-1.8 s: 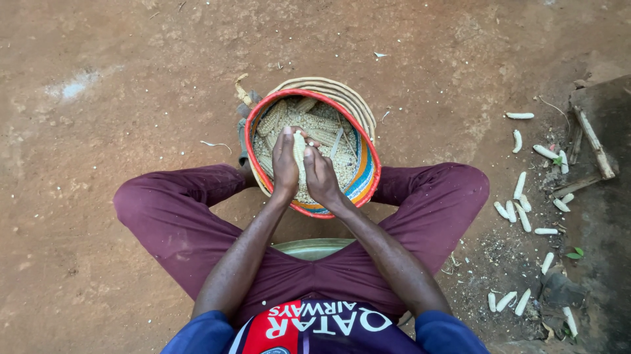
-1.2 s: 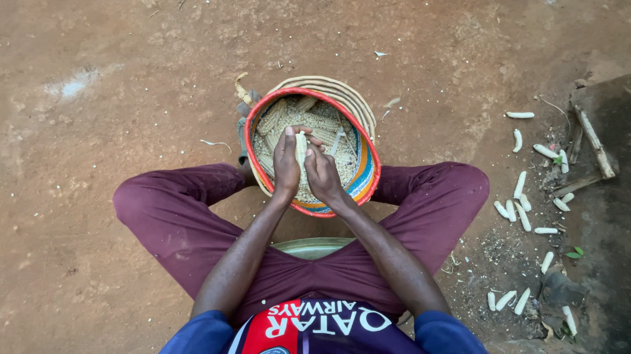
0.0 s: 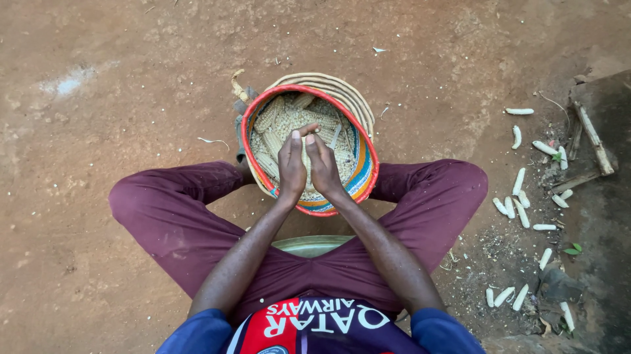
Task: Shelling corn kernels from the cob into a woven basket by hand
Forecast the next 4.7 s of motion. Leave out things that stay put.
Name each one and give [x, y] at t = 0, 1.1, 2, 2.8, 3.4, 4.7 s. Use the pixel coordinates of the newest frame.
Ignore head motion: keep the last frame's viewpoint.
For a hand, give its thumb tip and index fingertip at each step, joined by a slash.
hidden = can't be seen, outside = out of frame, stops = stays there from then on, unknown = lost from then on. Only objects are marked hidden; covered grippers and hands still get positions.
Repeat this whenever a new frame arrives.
white corn cob: [305, 157] [300, 157] [293, 149] [297, 152] [306, 157] [309, 157]
left hand: [293, 133]/[317, 127] [284, 127]/[301, 131] [276, 123]/[294, 126] [286, 127]/[306, 137] [297, 128]/[319, 140] [290, 132]/[321, 129]
right hand: [309, 140]/[294, 145] [307, 141]/[300, 166] [293, 155]/[293, 169] [304, 149]/[296, 165] [309, 144]/[300, 165] [308, 145]/[303, 167]

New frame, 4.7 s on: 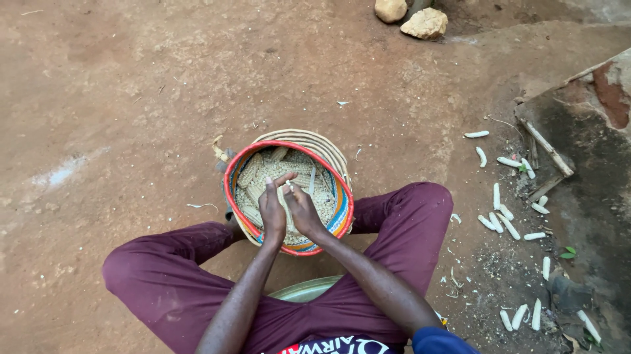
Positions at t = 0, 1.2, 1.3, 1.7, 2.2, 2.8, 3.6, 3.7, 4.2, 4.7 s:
white corn cob: [286, 200] [289, 196] [294, 192] [275, 191] [278, 186] [284, 190] [290, 190] [289, 190] [292, 196] [291, 196]
left hand: [266, 180]/[293, 174] [281, 160]/[290, 170] [289, 154]/[296, 163] [257, 160]/[271, 173] [259, 161]/[277, 175] [271, 161]/[292, 184] [275, 163]/[305, 165] [274, 164]/[303, 162] [290, 164]/[303, 169] [284, 163]/[296, 175]
right hand: [283, 189]/[282, 209] [295, 183]/[289, 202] [302, 173]/[297, 192] [282, 192]/[273, 186] [281, 191]/[277, 205] [288, 181]/[276, 197] [284, 179]/[275, 191] [287, 180]/[279, 191] [291, 177]/[279, 184] [294, 175]/[275, 180]

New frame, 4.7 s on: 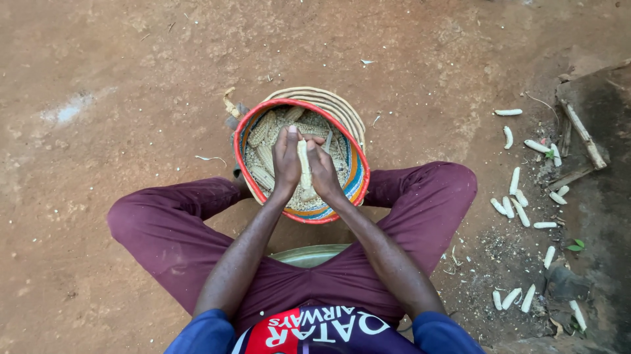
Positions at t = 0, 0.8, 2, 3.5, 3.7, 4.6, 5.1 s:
white corn cob: [305, 163] [293, 161] [301, 160] [302, 164] [304, 162] [294, 138] [289, 144]
left hand: [300, 127]/[313, 141] [283, 123]/[286, 135] [296, 129]/[302, 123] [292, 131]/[311, 130] [295, 129]/[314, 130] [301, 139]/[300, 127] [309, 141]/[301, 142]
right hand: [310, 141]/[288, 144] [297, 154]/[289, 173] [308, 144]/[294, 160] [307, 146]/[301, 174] [308, 142]/[302, 166] [316, 135]/[307, 140] [314, 139]/[307, 142]

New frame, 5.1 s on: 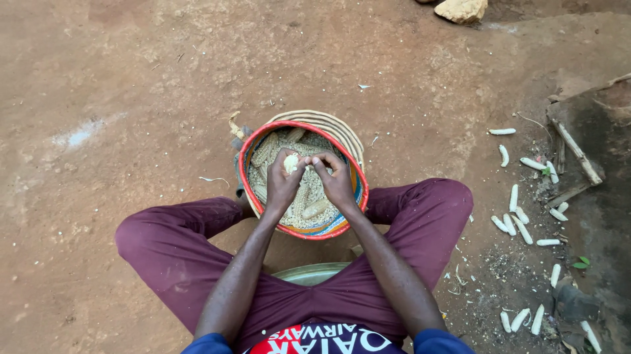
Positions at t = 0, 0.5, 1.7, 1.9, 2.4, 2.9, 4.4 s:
white corn cob: [291, 163] [290, 163] [300, 177] [299, 179] [297, 176] [293, 179] [306, 177]
left hand: [309, 160]/[302, 162] [303, 158]/[300, 159] [294, 153]/[303, 156] [289, 152]/[297, 155] [286, 149]/[297, 153] [274, 149]/[293, 161] [299, 158]/[319, 155]
right hand: [314, 158]/[308, 161] [313, 158]/[308, 160] [308, 168]/[300, 183] [303, 158]/[291, 175] [302, 163]/[292, 181] [304, 172]/[295, 194] [305, 162]/[292, 164]

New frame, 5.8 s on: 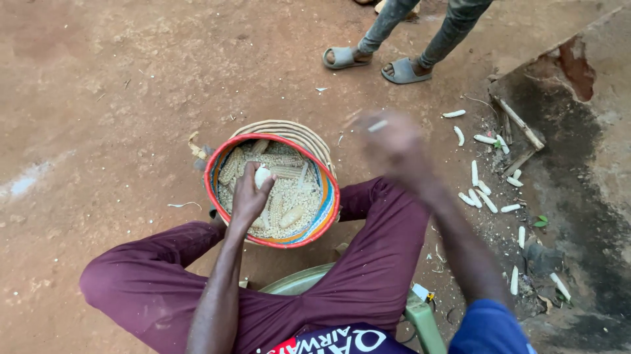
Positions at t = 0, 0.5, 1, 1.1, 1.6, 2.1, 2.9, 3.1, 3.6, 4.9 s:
white corn cob: [262, 178] [260, 172] [258, 176] [260, 176] [265, 170] [266, 185] [274, 187] [277, 179] [274, 182] [273, 185]
small knife: [376, 126] [375, 81] [374, 42] [341, 85] [286, 156] [297, 171] stops
left hand: [274, 178]/[264, 171] [264, 167]/[269, 166] [270, 169]/[265, 172] [272, 171]/[267, 172] [268, 167]/[275, 167] [257, 160]/[271, 161] [256, 163]/[275, 156] [263, 164]/[273, 153] stops

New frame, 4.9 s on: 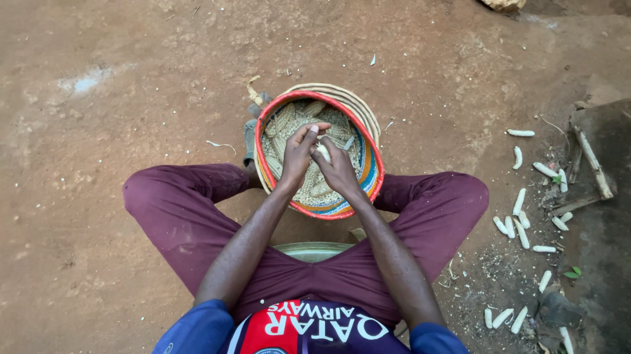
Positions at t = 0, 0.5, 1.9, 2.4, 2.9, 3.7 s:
white corn cob: [322, 152] [327, 160] [300, 158] [297, 160] [303, 159] [300, 151]
left hand: [316, 126]/[328, 120] [313, 127]/[326, 123] [280, 117]/[291, 116] [284, 114]/[295, 112] [285, 118]/[292, 114] [284, 116]/[290, 114]
right hand: [310, 150]/[313, 151] [326, 138]/[316, 147] [311, 156]/[301, 156] [306, 168]/[299, 159] [295, 170]/[296, 158] [297, 166]/[301, 158]

